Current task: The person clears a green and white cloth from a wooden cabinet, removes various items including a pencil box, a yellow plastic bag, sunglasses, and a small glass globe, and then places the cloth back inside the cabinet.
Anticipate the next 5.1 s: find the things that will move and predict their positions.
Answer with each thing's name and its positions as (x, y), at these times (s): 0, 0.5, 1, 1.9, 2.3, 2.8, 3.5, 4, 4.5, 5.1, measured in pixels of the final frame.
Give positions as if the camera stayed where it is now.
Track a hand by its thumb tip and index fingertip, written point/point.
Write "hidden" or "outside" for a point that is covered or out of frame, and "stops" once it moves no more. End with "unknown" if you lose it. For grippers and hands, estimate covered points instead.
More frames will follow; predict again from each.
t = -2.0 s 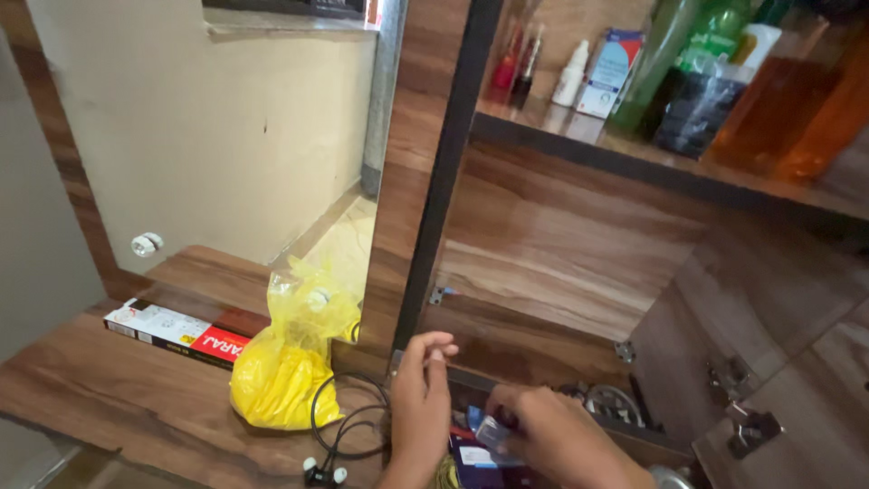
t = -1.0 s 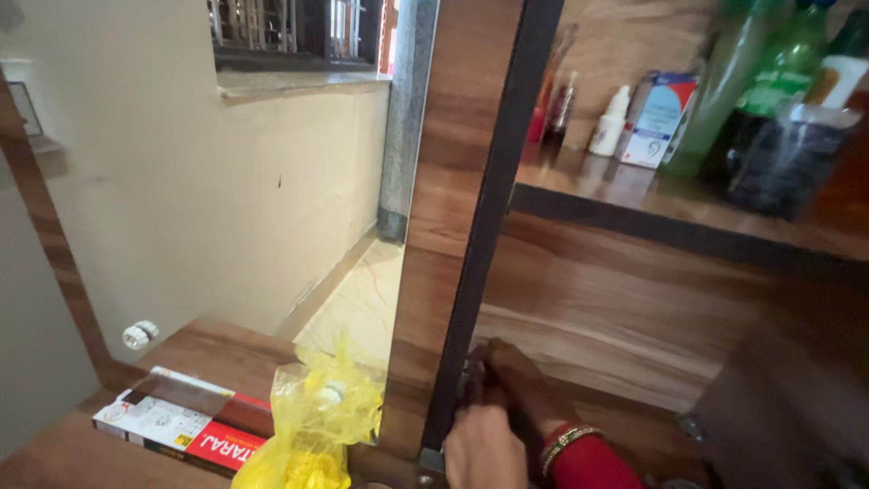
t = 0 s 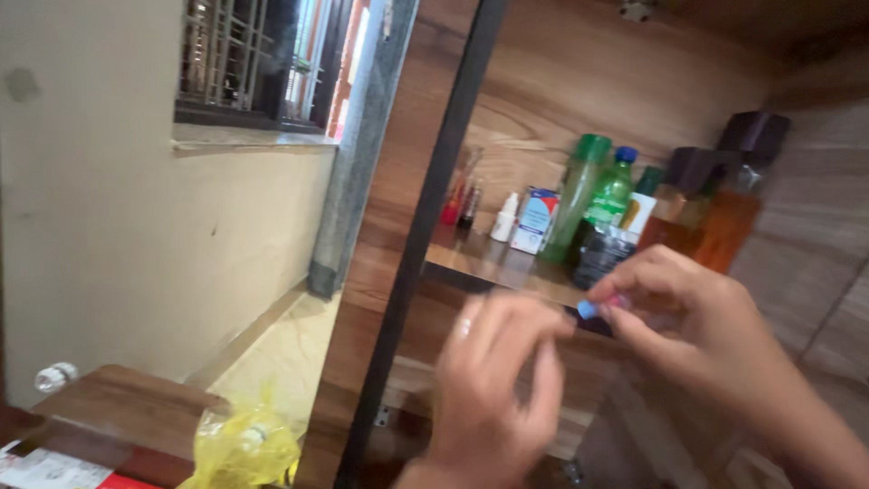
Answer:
pink and blue lip balm: (597, 307) (581, 244) (551, 262) (547, 276) stops
bunch of grey and blue bangles: outside outside outside outside outside outside outside outside (494, 477) (491, 472)
left hand: (541, 347)/(553, 333) (531, 244)/(539, 232) (539, 251)/(534, 241) (505, 388)/(515, 353) (456, 457)/(440, 423) (473, 453)/(456, 482) (479, 468)/(459, 485) outside (468, 488)/outside (489, 486)/outside
right hand: (608, 311)/(603, 298) (584, 245)/(580, 220) (551, 265)/(556, 244) (623, 367)/(612, 337) (577, 479)/(579, 469) outside outside outside outside outside

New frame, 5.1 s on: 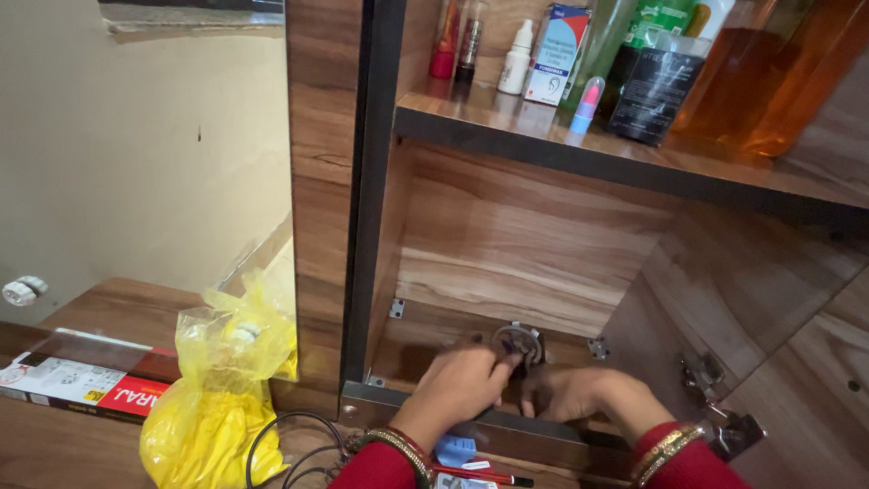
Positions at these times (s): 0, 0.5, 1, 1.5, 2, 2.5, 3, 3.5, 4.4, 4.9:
bunch of grey and blue bangles: (517, 346) (522, 347) (522, 347) (504, 352) (500, 345) (497, 347) (491, 346) (504, 345) (424, 456) (443, 462)
left hand: (515, 359)/(492, 393) (476, 345)/(471, 337) (464, 354)/(462, 346) (469, 364)/(471, 353) (475, 361)/(471, 345) (465, 358)/(462, 325) (468, 369)/(465, 348) (465, 362)/(479, 331) outside/(391, 440) outside/(406, 452)
right hand: (536, 429)/(531, 418) (546, 410)/(550, 388) (550, 378)/(562, 346) (507, 395)/(511, 318) (506, 383)/(495, 323) (495, 382)/(493, 336) (488, 378)/(477, 334) (498, 373)/(492, 336) outside/(400, 446) outside/(442, 435)

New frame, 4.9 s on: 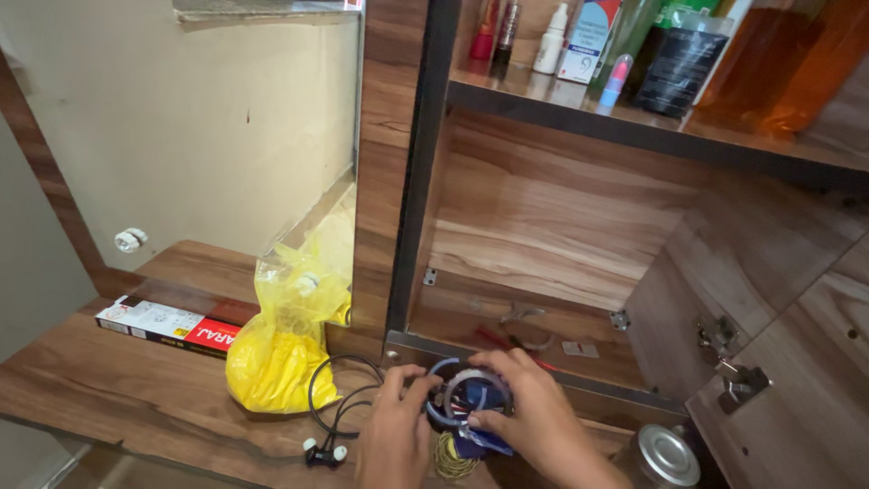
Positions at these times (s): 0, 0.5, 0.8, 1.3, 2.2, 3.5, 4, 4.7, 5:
bunch of red pencil, pen and small trinkets: (517, 337) (517, 337) (517, 337) (517, 337) (532, 330) (516, 313) stops
left hand: (419, 420)/(438, 376) (432, 427)/(453, 392) (437, 415)/(458, 385) (509, 312)/(517, 301) (497, 338)/(486, 324) (487, 330)/(485, 327) (487, 323)/(485, 312) stops
right hand: (469, 424)/(471, 359) (480, 424)/(481, 373) (484, 422)/(485, 375) (563, 349)/(558, 316) (549, 371)/(561, 344) (552, 304)/(557, 299) (541, 313)/(532, 306) (547, 316)/(537, 321) (537, 315)/(524, 317)

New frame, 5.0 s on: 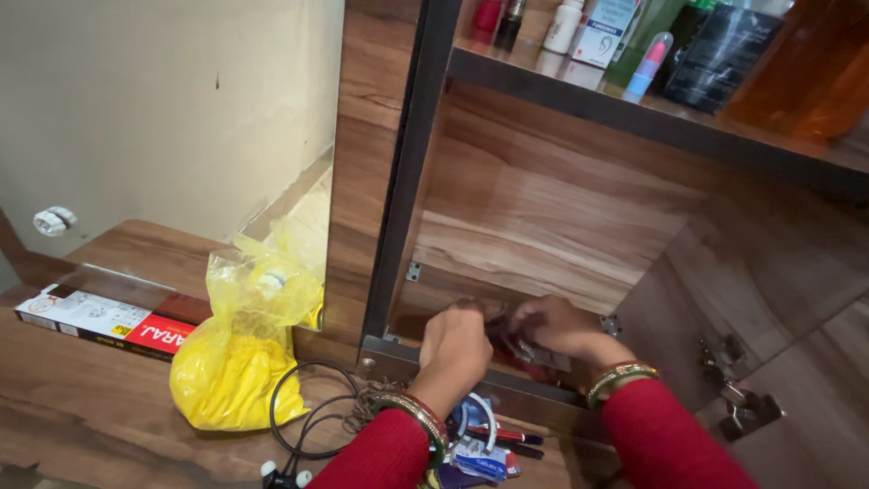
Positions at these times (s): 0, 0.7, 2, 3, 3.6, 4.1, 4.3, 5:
bunch of red pencil, pen and small trinkets: (513, 342) (507, 342) (497, 340) (489, 286) (429, 400) (467, 409) (475, 419) (491, 425)
left hand: (475, 336)/(475, 324) (474, 338)/(471, 331) (477, 339)/(471, 329) (478, 306)/(472, 283) (409, 417)/(408, 387) (445, 419)/(444, 403) (455, 426)/(455, 413) (459, 418)/(461, 408)
right hand: (529, 329)/(514, 330) (507, 314)/(498, 308) (489, 353)/(496, 323) (509, 310)/(504, 280) (462, 433)/(441, 391) (506, 452)/(483, 406) (513, 460)/(488, 414) (520, 479)/(502, 415)

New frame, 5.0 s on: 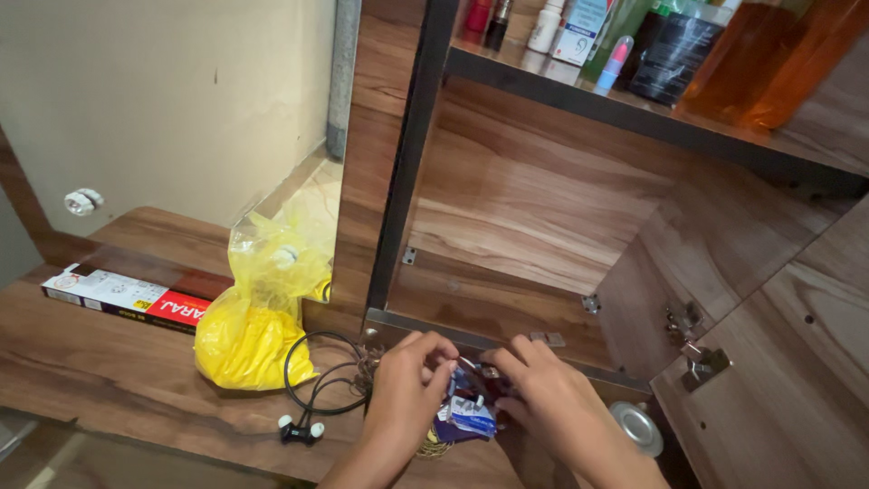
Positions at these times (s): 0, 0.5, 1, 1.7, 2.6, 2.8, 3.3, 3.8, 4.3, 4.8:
bunch of red pencil, pen and small trinkets: (478, 374) (485, 376) (504, 393) stops
small clear packet: (547, 338) (547, 338) hidden hidden (503, 327) (506, 326) (507, 315) (459, 299) (364, 343) hidden
left hand: (450, 363)/(452, 355) (461, 369)/(457, 352) (466, 346)/(466, 335) (462, 323)/(445, 302) (461, 311)/(465, 302) (468, 311)/(469, 301) (466, 297)/(472, 291) (423, 325)/(421, 314) (357, 356)/(355, 341) (389, 344)/(391, 330)
right hand: (504, 411)/(488, 358) (504, 400)/(487, 361) (528, 339)/(522, 309) (536, 347)/(533, 331) (517, 333)/(509, 329) (512, 335)/(509, 329) (509, 324)/(518, 322) (472, 311)/(471, 297) (387, 354)/(388, 343) (406, 369)/(424, 361)

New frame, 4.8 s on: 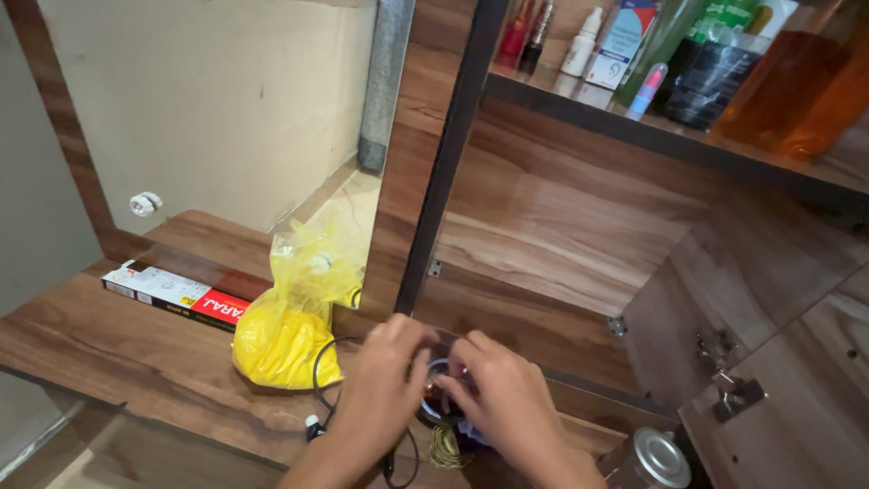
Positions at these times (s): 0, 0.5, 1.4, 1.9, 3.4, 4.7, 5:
green and white patterned cloth: hidden hidden outside outside (477, 488) (632, 232) (763, 138)
left hand: (424, 355)/(427, 340) (445, 385)/(444, 366) outside outside (526, 351)/(533, 342) (604, 211)/(603, 156) (670, 168)/(746, 68)
right hand: (441, 381)/(459, 374) (467, 387)/(483, 381) outside outside outside (714, 239)/(662, 196) (695, 214)/(811, 120)

